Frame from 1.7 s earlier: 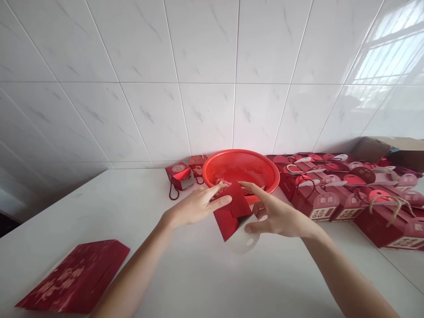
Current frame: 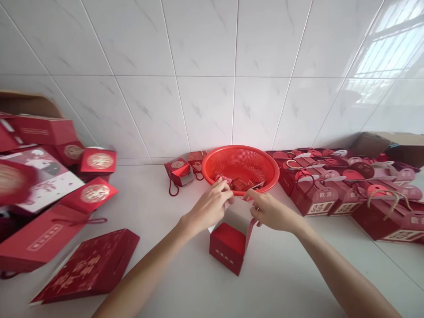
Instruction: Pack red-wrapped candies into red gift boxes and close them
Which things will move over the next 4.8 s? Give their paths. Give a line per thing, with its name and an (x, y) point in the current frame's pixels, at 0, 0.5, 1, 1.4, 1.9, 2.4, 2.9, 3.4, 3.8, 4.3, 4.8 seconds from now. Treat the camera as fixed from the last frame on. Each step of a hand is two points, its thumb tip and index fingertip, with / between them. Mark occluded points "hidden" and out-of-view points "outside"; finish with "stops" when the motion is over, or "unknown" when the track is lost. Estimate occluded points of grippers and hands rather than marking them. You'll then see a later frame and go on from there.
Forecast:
small red gift box: (230, 241) (233, 245) (238, 234) (240, 233) (241, 231) (243, 237) (244, 237) (249, 240) (251, 237) (248, 233) (246, 231)
left hand: (225, 199)/(232, 207) (243, 230)/(220, 230) (224, 263)/(242, 211) (228, 265)/(244, 212) (228, 265)/(243, 216) (238, 250)/(249, 209) (240, 249)/(252, 210) (264, 240)/(267, 213) (267, 241)/(267, 213) (264, 240)/(264, 215) (261, 233)/(265, 210)
right hand: (255, 211)/(244, 204) (259, 217)/(255, 216) (259, 215)/(268, 220) (238, 188)/(240, 178) (239, 178)/(240, 174) (244, 191)/(234, 176) (239, 192)/(230, 183) (240, 181)/(236, 181) (239, 181)/(235, 178) (244, 182)/(239, 182) (224, 189)/(224, 186)

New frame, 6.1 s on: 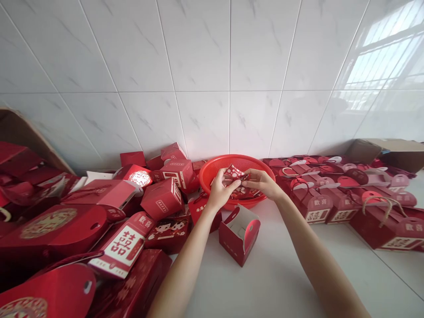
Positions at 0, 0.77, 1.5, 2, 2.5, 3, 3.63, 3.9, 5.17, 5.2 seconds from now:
small red gift box: (239, 236) (239, 236) (246, 239) (241, 238) (245, 236) (247, 232) (250, 234) (248, 241) (259, 244) (259, 245)
handful of red-wrapped candies: (237, 179) (224, 175) (236, 185) (253, 203) (253, 213) (249, 225) (244, 240) (242, 247) hidden hidden
left hand: (241, 180)/(233, 171) (226, 167)/(221, 165) (240, 184)/(237, 182) (257, 205)/(262, 190) (251, 218)/(257, 212) (236, 221)/(252, 209) (241, 241)/(244, 207) (239, 253)/(246, 208) (252, 234)/(253, 219) (252, 235)/(253, 220)
right hand: (242, 183)/(241, 179) (243, 197)/(246, 195) (250, 232)/(250, 224) (259, 238)/(255, 222) (260, 236)/(260, 224) (259, 234)/(261, 227) (251, 231)/(252, 219) (260, 244)/(240, 212) (277, 249)/(276, 247) (279, 251)/(277, 247)

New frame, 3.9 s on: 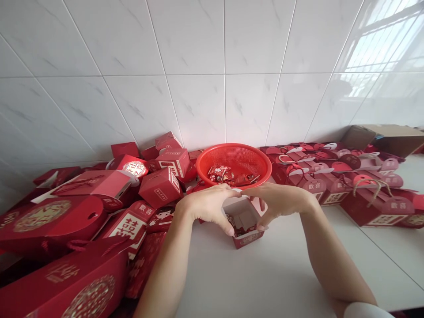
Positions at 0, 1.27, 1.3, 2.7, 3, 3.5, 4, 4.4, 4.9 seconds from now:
small red gift box: (244, 223) (253, 224) (253, 225) (315, 216) (348, 210) stops
red gift box with cord handles: (208, 207) (208, 207) (208, 207) (208, 207) (208, 207) (205, 202) (226, 230) (226, 228) (232, 245)
left hand: (236, 234)/(243, 194) (248, 217)/(250, 203) (248, 218)/(249, 204) (239, 202)/(238, 194) (224, 188)/(222, 181) (203, 186)/(201, 179) (214, 209)/(222, 203) (237, 192)/(241, 186) (213, 201)/(227, 199)
right hand: (256, 225)/(237, 198) (272, 229)/(271, 227) (274, 230)/(272, 227) (311, 215)/(312, 196) (339, 204)/(346, 189) (309, 186)/(322, 170) (224, 197)/(224, 191) (240, 210)/(237, 209) (243, 220)/(255, 221)

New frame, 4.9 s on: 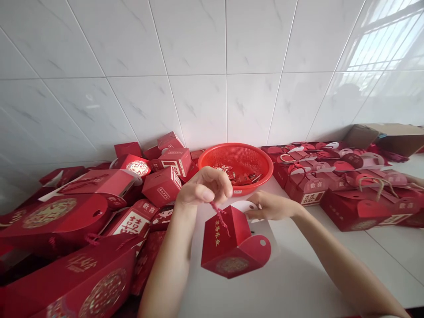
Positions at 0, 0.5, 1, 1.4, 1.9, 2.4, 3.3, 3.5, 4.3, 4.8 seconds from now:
red gift box with cord handles: (233, 242) (242, 230) (238, 225) (233, 226) (233, 223) (231, 219) (231, 214) stops
left hand: (215, 199)/(228, 198) (255, 225)/(247, 234) (238, 231)/(237, 207) (230, 236)/(240, 208) (223, 229)/(233, 196) (218, 223)/(224, 201) (227, 181)/(228, 176) (225, 173)/(227, 168) (228, 190)/(232, 184) (230, 190)/(232, 188)
right hand: (244, 219)/(256, 220) (250, 205)/(262, 208) (243, 208)/(241, 201) (239, 214)/(240, 221) (247, 243)/(240, 215) (249, 236)/(236, 206) (233, 177)/(238, 172) (230, 167)/(237, 165) (236, 164)/(240, 162) (242, 176)/(237, 163)

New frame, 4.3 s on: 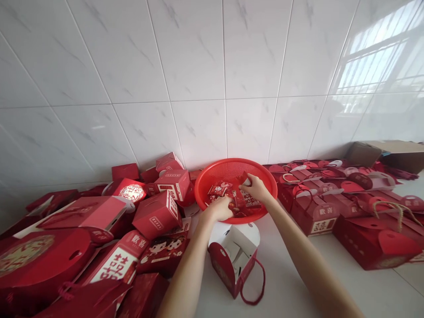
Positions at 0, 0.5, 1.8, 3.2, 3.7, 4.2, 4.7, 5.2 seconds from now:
left hand: (229, 216)/(235, 209) (232, 217)/(235, 214) (232, 197)/(232, 195) (230, 192)/(227, 187) (234, 193)/(229, 184) stops
right hand: (238, 186)/(242, 184) (244, 199)/(239, 184) (242, 214)/(238, 204) (243, 182)/(245, 181) (242, 189)/(239, 191) (245, 203)/(244, 197) (246, 213)/(239, 203) (246, 215)/(239, 211)

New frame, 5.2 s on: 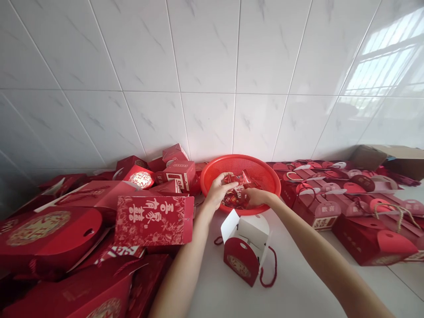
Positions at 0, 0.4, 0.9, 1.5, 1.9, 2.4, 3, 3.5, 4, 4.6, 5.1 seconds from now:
red gift box with cord handles: (244, 251) (244, 251) (244, 251) (244, 251) (244, 251) (244, 251) (244, 251) (248, 250) (250, 257) (255, 280) (251, 279)
handful of red-wrapped candies: (237, 185) (234, 182) (226, 178) (227, 176) (232, 186) (236, 194) (245, 214) hidden hidden hidden hidden
left hand: (240, 183)/(233, 175) (232, 179)/(228, 175) (223, 175)/(220, 173) (224, 173)/(220, 172) (223, 172)/(221, 172) (240, 187)/(243, 185) (251, 229)/(264, 220) (241, 227)/(241, 222) (244, 265)/(248, 239) (253, 286)/(252, 257) (247, 263)/(249, 232)
right hand: (249, 208)/(243, 204) (239, 186)/(241, 192) (222, 185)/(223, 183) (234, 188)/(236, 184) (251, 207)/(266, 199) (257, 213)/(250, 220) (256, 205)/(258, 204) (264, 245)/(258, 219) (258, 244)/(261, 227) (259, 251)/(253, 245) (261, 256)/(262, 237)

